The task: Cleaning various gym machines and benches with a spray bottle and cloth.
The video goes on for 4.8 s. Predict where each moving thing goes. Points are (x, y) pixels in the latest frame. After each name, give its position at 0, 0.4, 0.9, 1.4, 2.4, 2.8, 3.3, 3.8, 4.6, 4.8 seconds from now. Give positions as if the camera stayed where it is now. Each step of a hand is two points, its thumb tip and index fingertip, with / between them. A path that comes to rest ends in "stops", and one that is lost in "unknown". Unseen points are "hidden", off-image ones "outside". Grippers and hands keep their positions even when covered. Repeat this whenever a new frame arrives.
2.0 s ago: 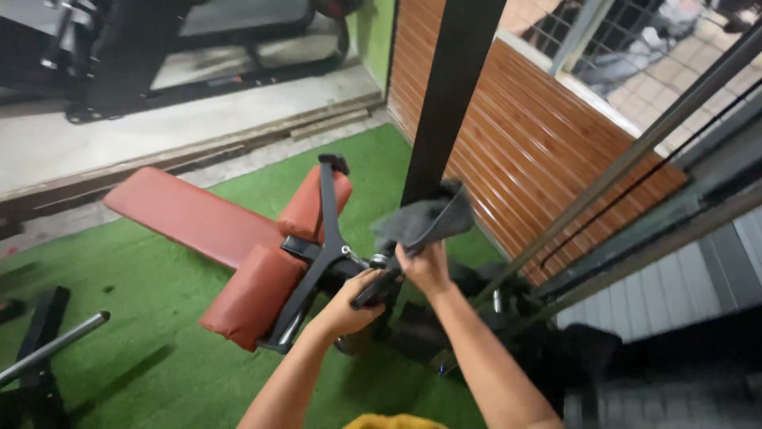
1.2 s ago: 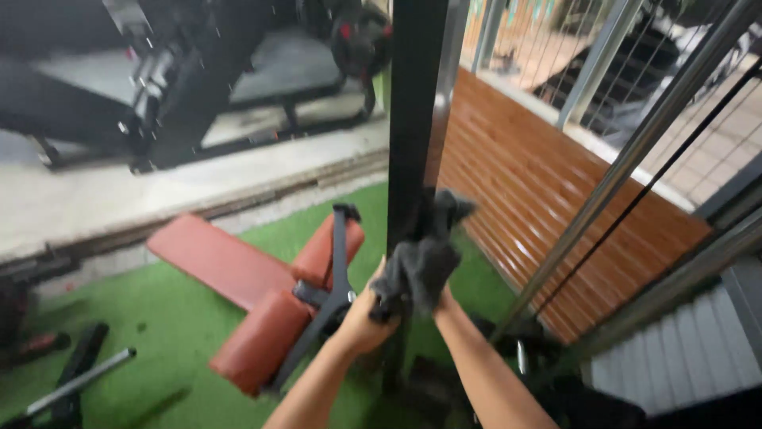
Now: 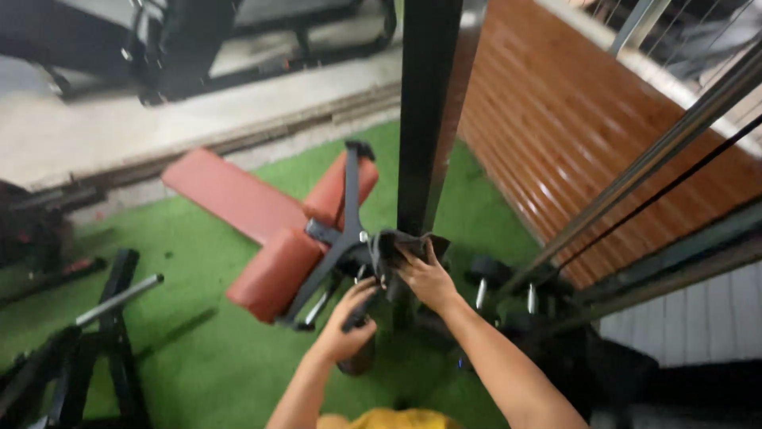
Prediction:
dark gray cloth: (402, 250) (443, 280) (475, 233) (418, 295) (402, 278) (383, 335) (377, 349) (540, 356) (642, 266) (616, 278)
spray bottle with black trigger head: (361, 313) (350, 326) (358, 324) (338, 330) (325, 334) (334, 354) (328, 364) (428, 342) (559, 248) (558, 241)
left hand: (368, 321)/(375, 290) (358, 336)/(369, 304) (365, 330)/(372, 300) (345, 339)/(348, 303) (329, 343)/(340, 315) (337, 370)/(345, 333) (334, 374)/(348, 353) (438, 350)/(451, 299) (562, 264)/(555, 213) (559, 259)/(551, 212)
right hand: (410, 280)/(395, 265) (460, 267)/(444, 263) (466, 224)/(450, 236) (426, 259)/(410, 255) (434, 267)/(424, 262) (401, 350)/(383, 337) (394, 352)/(376, 341) (542, 369)/(538, 348) (624, 262)/(624, 252) (594, 272)/(591, 258)

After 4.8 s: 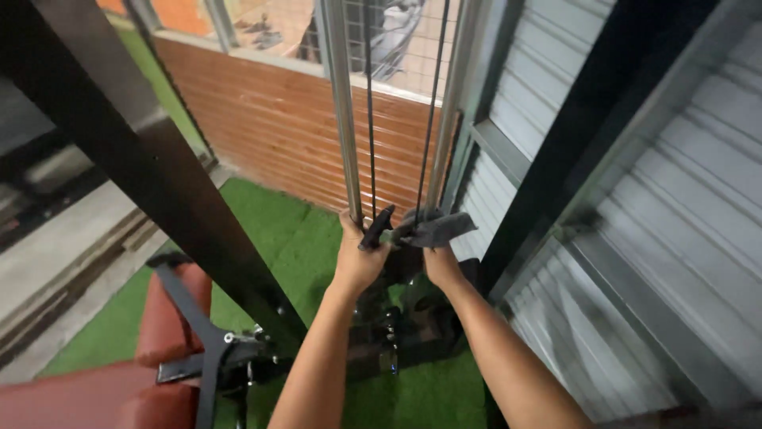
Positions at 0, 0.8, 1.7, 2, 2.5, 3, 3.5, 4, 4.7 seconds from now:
dark gray cloth: (432, 229) (474, 103) (457, 146) outside (480, 81) (441, 249) (464, 188) (449, 224) (435, 281)
spray bottle with black trigger head: (376, 229) (391, 226) (393, 205) (398, 205) (398, 205) (396, 202) (402, 199) (397, 191) (393, 186)
left hand: (385, 242)/(359, 210) (398, 236)/(379, 209) (404, 215)/(378, 190) (408, 216)/(380, 187) (410, 216)/(379, 187) (407, 214)/(377, 188) (413, 213)/(381, 178) (407, 204)/(373, 175) (405, 199)/(378, 168)
right hand: (417, 233)/(410, 225) (465, 93)/(468, 71) (438, 133)/(447, 133) outside (461, 55)/(465, 36) (443, 211)/(439, 210) (460, 187)/(440, 189) (457, 202)/(453, 213) (419, 278)/(414, 269)

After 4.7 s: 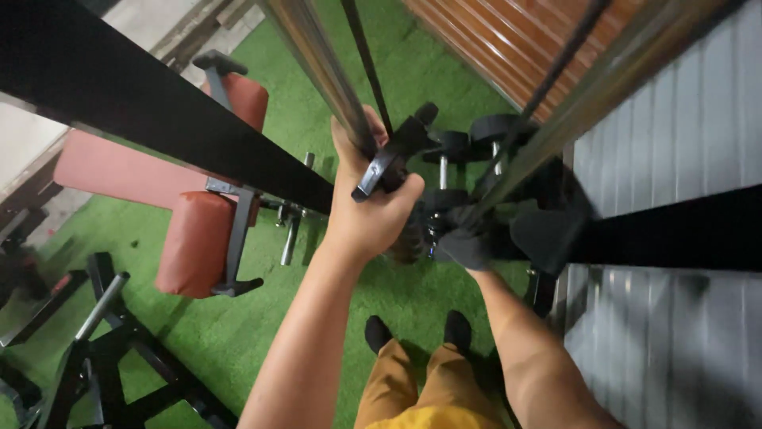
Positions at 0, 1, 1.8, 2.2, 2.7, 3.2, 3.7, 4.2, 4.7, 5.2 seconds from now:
dark gray cloth: (464, 242) (478, 271) outside outside outside (377, 159) (412, 65) (402, 205) (405, 193) (410, 282)
spray bottle with black trigger head: (394, 155) (391, 176) (332, 223) (352, 224) (359, 236) (365, 236) (355, 260) (337, 293) (299, 271) (365, 271)
left hand: (412, 178)/(373, 120) (404, 200)/(391, 132) (346, 245)/(350, 190) (360, 246)/(370, 197) (367, 254)/(378, 205) (379, 251)/(378, 210) (362, 272)/(361, 237) (343, 303)/(348, 273) (306, 283)/(312, 258) (365, 281)/(382, 254)
right hand: (446, 231)/(444, 218) (425, 232)/(437, 216) outside outside outside (348, 135)/(357, 107) (369, 180)/(371, 169) (379, 212)/(386, 203) (388, 202)/(399, 195) (426, 285)/(438, 275)

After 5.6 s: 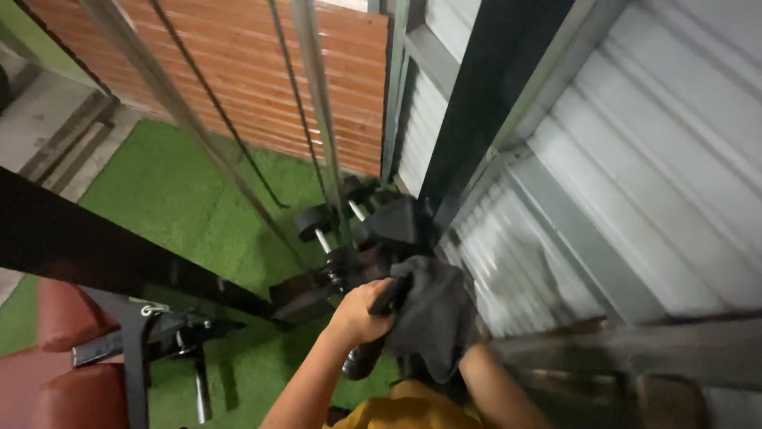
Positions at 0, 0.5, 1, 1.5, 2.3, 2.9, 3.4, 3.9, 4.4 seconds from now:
dark gray cloth: (431, 315) (507, 197) (512, 125) outside (494, 93) outside (444, 168) (495, 103) (456, 151)
spray bottle with black trigger head: (385, 300) (452, 219) (463, 191) (450, 201) (418, 185) (430, 197) (403, 217) (394, 226) (388, 251)
left hand: (394, 314)/(399, 284) (465, 230)/(456, 189) (475, 206)/(473, 163) (459, 217)/(471, 174) (424, 201)/(443, 163) (436, 212)/(451, 173) (415, 230)/(417, 194) (404, 237)/(406, 203) (396, 259)/(396, 226)
right hand: (404, 283)/(403, 258) (533, 198)/(521, 180) (476, 149)/(487, 115) outside (470, 120)/(470, 99) outside (426, 173)/(457, 149) (490, 109)/(531, 67) (421, 132)/(417, 114)

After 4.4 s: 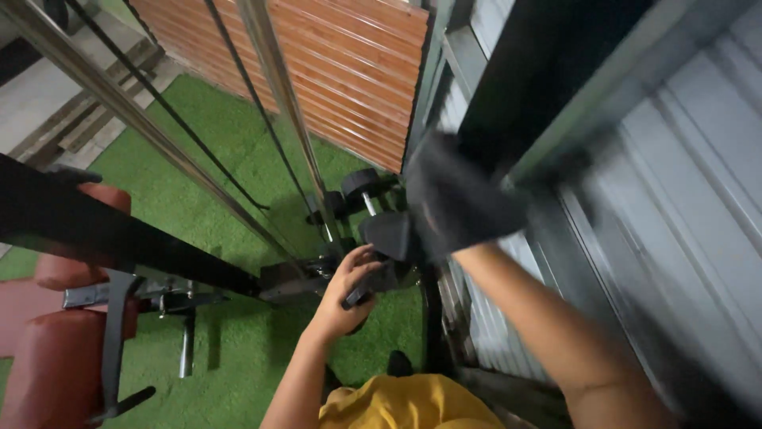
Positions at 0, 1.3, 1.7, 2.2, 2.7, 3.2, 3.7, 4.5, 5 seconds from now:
dark gray cloth: (458, 200) (458, 237) (440, 262) (428, 259) (430, 250) (425, 259) (414, 266) (377, 330) (261, 418)
spray bottle with black trigger head: (366, 287) (403, 257) (406, 256) (381, 268) (394, 276) (377, 288) (370, 292) (334, 353) outside
left hand: (373, 297)/(379, 264) (410, 268)/(401, 220) (415, 263)/(402, 211) (388, 274)/(371, 222) (402, 287)/(386, 231) (383, 295)/(371, 238) (376, 302)/(363, 241) (340, 371)/(336, 344) outside
right hand: (425, 172)/(425, 153) (495, 219)/(482, 202) (458, 232)/(441, 222) (400, 254)/(405, 230) (386, 258)/(390, 233) (394, 261)/(398, 237) (383, 261)/(387, 236) (340, 302)/(338, 294) (248, 405)/(247, 408)

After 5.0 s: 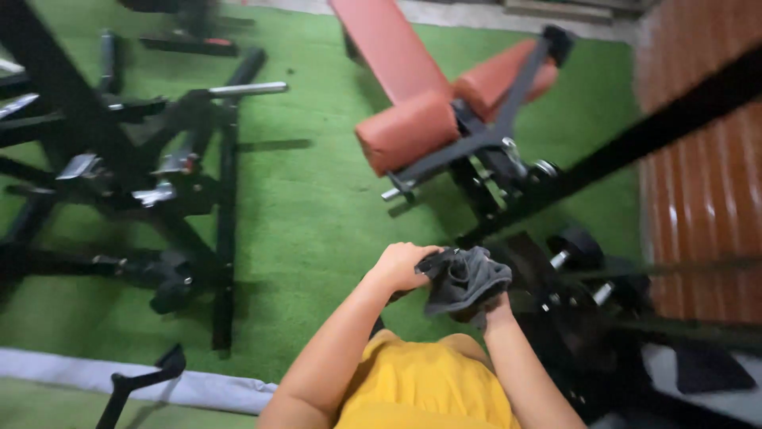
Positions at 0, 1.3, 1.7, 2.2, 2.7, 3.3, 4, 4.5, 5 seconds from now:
dark gray cloth: (468, 282) (279, 306) (207, 326) (126, 326) (78, 255) outside outside outside outside
spray bottle with black trigger head: (429, 263) (267, 332) (183, 353) (121, 360) (51, 301) outside outside outside outside
left hand: (428, 279)/(441, 251) (275, 340)/(266, 318) (188, 361)/(180, 334) (130, 364)/(107, 339) (65, 302)/(30, 281) outside outside outside outside
right hand: (476, 269)/(468, 269) (263, 290)/(244, 278) (188, 301)/(185, 317) (100, 308)/(93, 317) (43, 234)/(49, 254) outside outside outside outside

